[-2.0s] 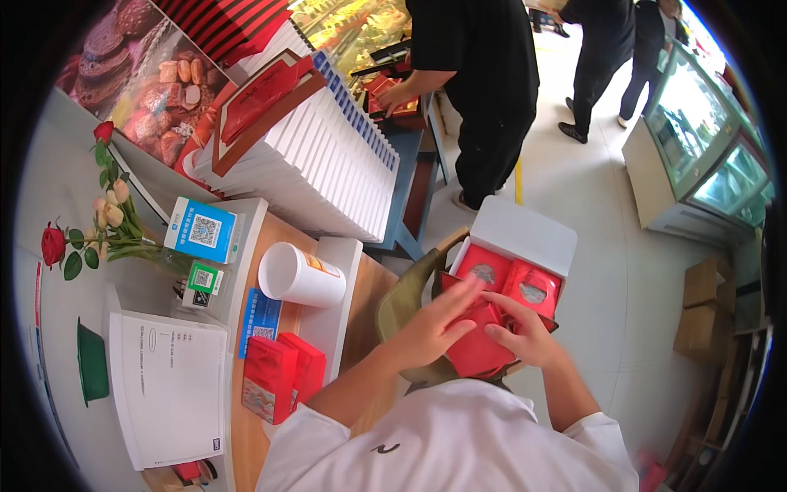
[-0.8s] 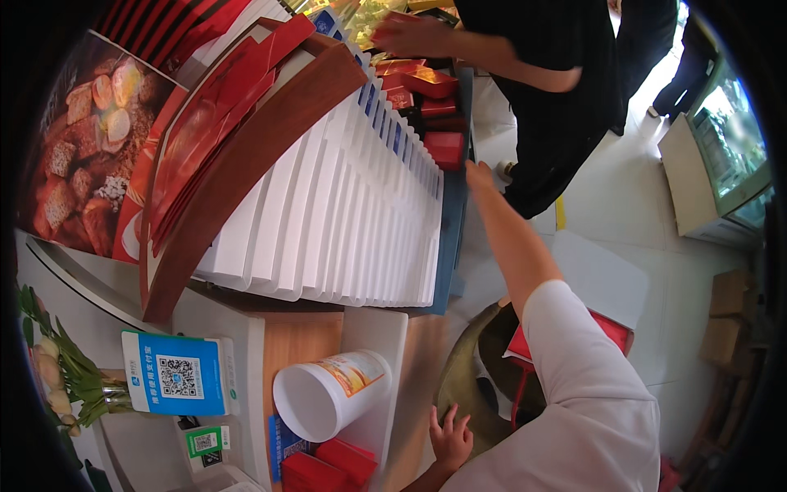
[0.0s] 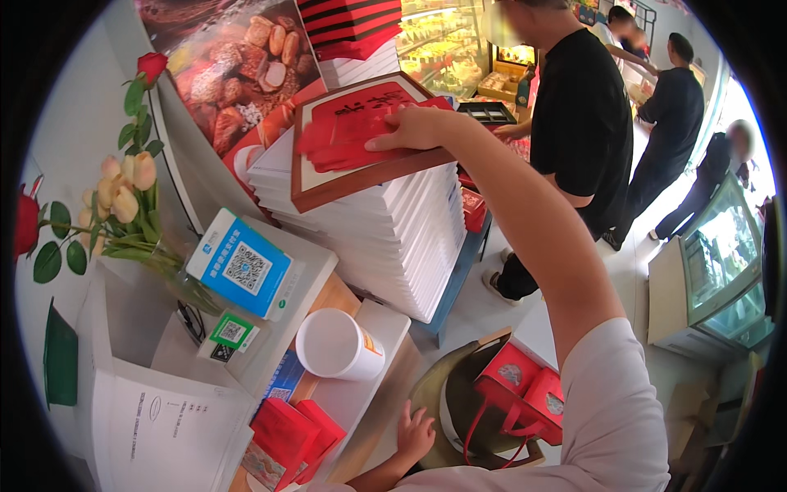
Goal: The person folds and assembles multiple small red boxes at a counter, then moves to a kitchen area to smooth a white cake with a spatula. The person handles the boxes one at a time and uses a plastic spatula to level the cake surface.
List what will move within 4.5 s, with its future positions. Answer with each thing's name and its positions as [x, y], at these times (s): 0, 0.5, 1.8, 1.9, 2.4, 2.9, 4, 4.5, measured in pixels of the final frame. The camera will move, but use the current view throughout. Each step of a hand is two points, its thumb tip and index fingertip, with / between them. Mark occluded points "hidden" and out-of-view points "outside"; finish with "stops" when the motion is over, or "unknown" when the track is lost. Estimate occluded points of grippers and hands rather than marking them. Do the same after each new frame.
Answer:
small red box: [363, 123] [368, 119] [617, 419] [614, 423] [598, 463] [597, 454] [577, 476] [577, 477]
left hand: [428, 428]/[431, 423] [432, 425]/[434, 419] [597, 460]/[634, 408] [595, 460]/[631, 404] [586, 469]/[593, 448] [603, 446]/[599, 381] [573, 476]/[577, 435] [571, 460]/[560, 440]
right hand: [370, 155]/[391, 115] [380, 110]/[393, 95] [582, 451]/[566, 434] [580, 453]/[563, 438] [624, 479]/[593, 426] [617, 464]/[631, 409] [584, 490]/[597, 465] [592, 481]/[606, 459]

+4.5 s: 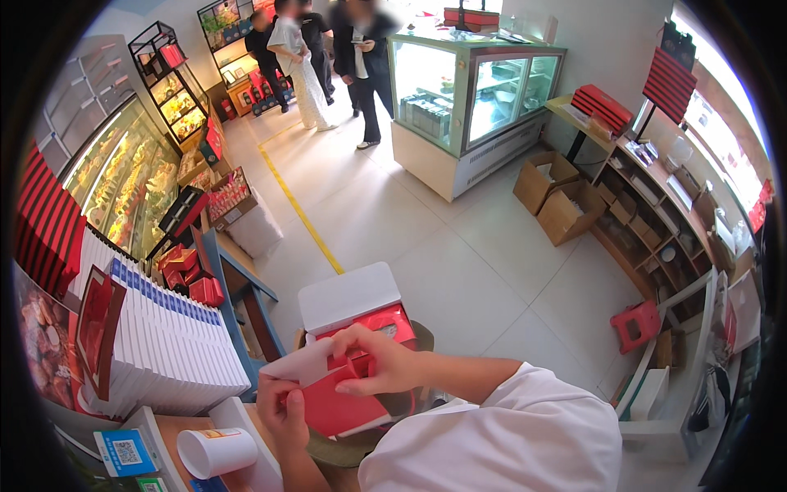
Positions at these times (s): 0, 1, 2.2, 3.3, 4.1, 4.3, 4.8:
small red box: [336, 396] [332, 376] [301, 357] [300, 365] [313, 378] [324, 388] [332, 385]
left hand: [296, 395]/[290, 387] [330, 384]/[307, 358] [341, 385]/[260, 344] [294, 373]/[259, 349] [294, 383]/[262, 353] [308, 379]/[288, 353] [322, 387]/[309, 374]
right hand: [344, 390]/[336, 366] [342, 383]/[327, 358] [311, 339]/[286, 306] [315, 350]/[291, 321] [329, 360]/[307, 305] [335, 371]/[317, 360] [332, 358]/[329, 357]

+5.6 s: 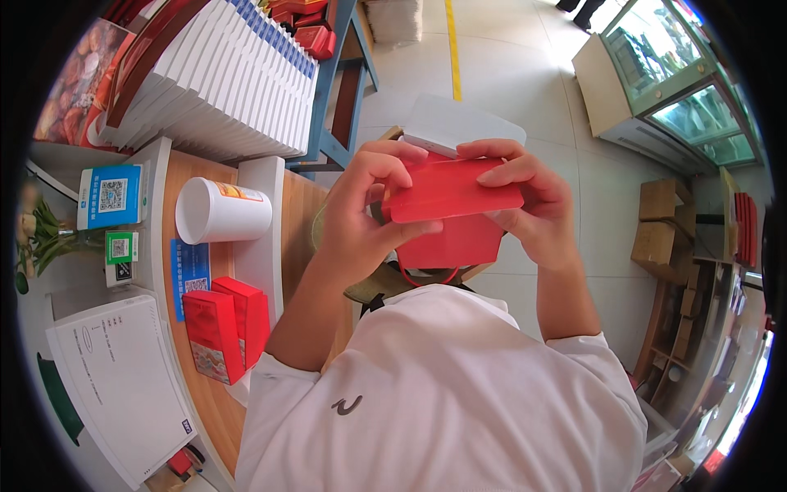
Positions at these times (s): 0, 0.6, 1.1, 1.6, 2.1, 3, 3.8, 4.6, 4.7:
small red box: [449, 209] [447, 218] [451, 227] [445, 226] [438, 183] [428, 162] [444, 150] [437, 169] [432, 173]
left hand: [433, 222]/[411, 169] [431, 215]/[438, 175] [455, 218]/[453, 147] [458, 225]/[453, 157] [422, 195]/[389, 127] [442, 210]/[405, 114] [464, 199]/[412, 90] [462, 212]/[436, 132] [455, 217]/[426, 144]
right hand: [483, 216]/[480, 178] [458, 254]/[466, 148] [456, 249]/[463, 148] [455, 247]/[464, 157] [472, 205]/[496, 132] [474, 149]/[461, 109] [457, 155]/[448, 91] [450, 164]/[447, 123] [443, 171]/[441, 129]

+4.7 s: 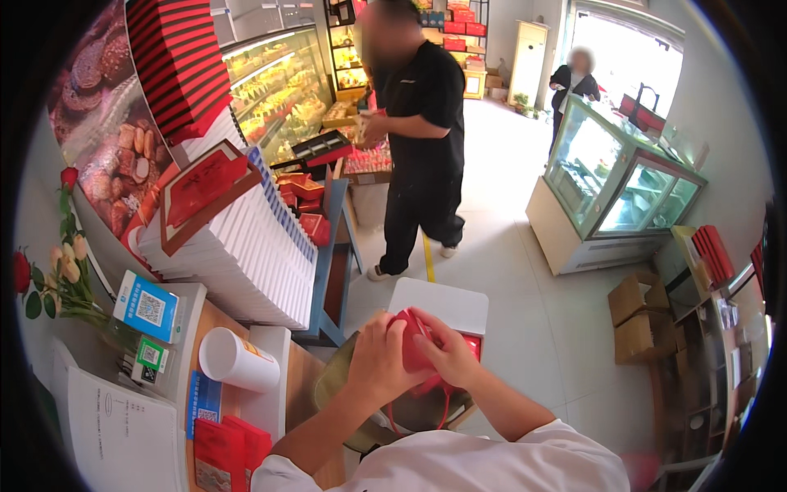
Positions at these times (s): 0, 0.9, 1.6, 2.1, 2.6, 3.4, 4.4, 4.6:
small red box: [412, 342] [409, 373] [366, 357] [340, 233] [318, 217] [317, 228] stops
small red box: hidden hidden hidden [208, 182] [208, 182] [228, 178] [446, 349] [436, 355]
left hand: [429, 368]/[406, 322] [402, 361]/[396, 342] [327, 358]/[321, 341] [347, 407]/[335, 393] [347, 410]/[345, 403] [347, 404]/[346, 400] [424, 349]/[409, 327] [422, 350]/[410, 322]
right hand: [419, 339]/[416, 310] [425, 349]/[416, 342] [389, 332]/[379, 324] [347, 239]/[347, 243] [326, 213]/[331, 216] [220, 180]/[222, 157] [451, 347]/[412, 315] [465, 342]/[428, 300]

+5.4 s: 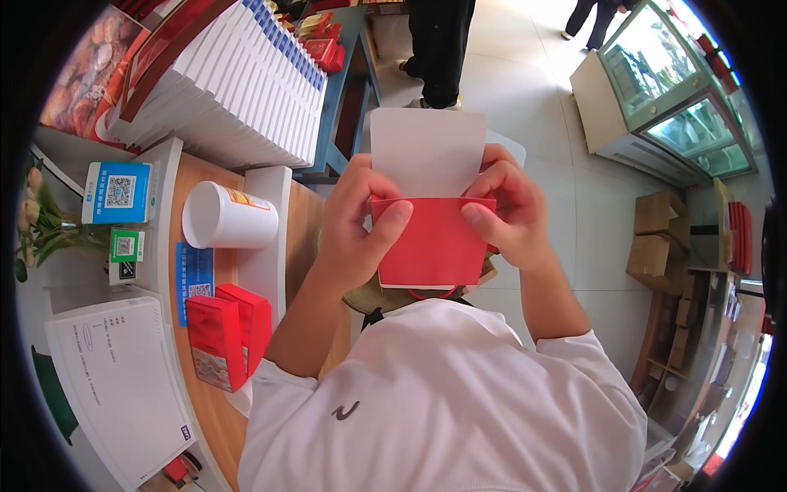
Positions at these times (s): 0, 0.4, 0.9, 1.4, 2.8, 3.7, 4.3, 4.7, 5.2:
small red box: [430, 236] [439, 218] [432, 215] [438, 217] [419, 187] [429, 187] [437, 185] [427, 188] [409, 209]
left hand: [407, 212]/[396, 192] [408, 222]/[387, 164] [419, 211]/[422, 163] [442, 230]/[423, 151] [450, 239]/[370, 149] [429, 239]/[383, 145] [434, 227]/[398, 147] [436, 222]/[393, 145] [391, 182]/[375, 149]
right hand: [461, 211]/[475, 195] [466, 214]/[481, 158] [453, 241]/[458, 211] [453, 242]/[450, 170] [452, 212]/[457, 151] [418, 169]/[408, 116] [429, 159]/[413, 116] [421, 193]/[404, 131] [435, 197]/[425, 149]

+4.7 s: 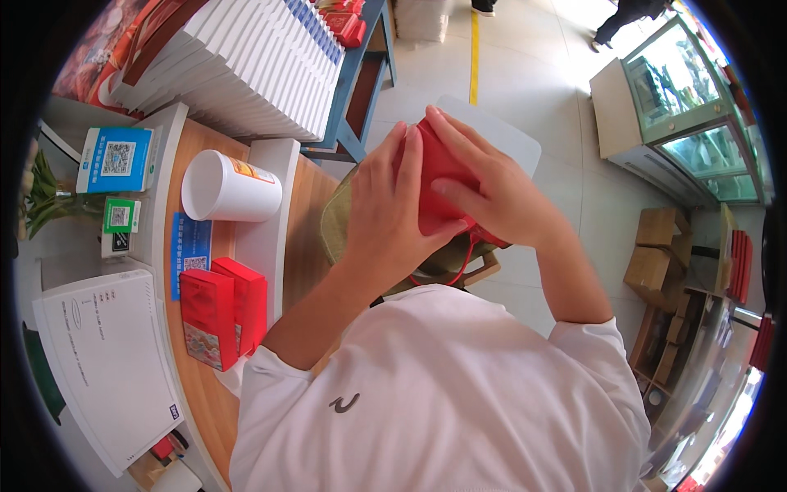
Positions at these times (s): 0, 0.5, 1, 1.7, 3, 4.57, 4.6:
small red box: [440, 176] [430, 197] [446, 185] [460, 219] [457, 232] [463, 220] [463, 219]
left hand: [455, 216]/[421, 130] [415, 169]/[401, 132] [408, 177]/[401, 142] [437, 198]/[431, 144] [433, 213]/[417, 155] [448, 238]/[452, 146] [449, 237]/[452, 147]
right hand: [444, 183]/[432, 116] [460, 190]/[457, 139] [493, 180]/[504, 97] [491, 216]/[489, 150] [491, 212]/[500, 143] [469, 256]/[479, 171] [468, 253]/[478, 169]

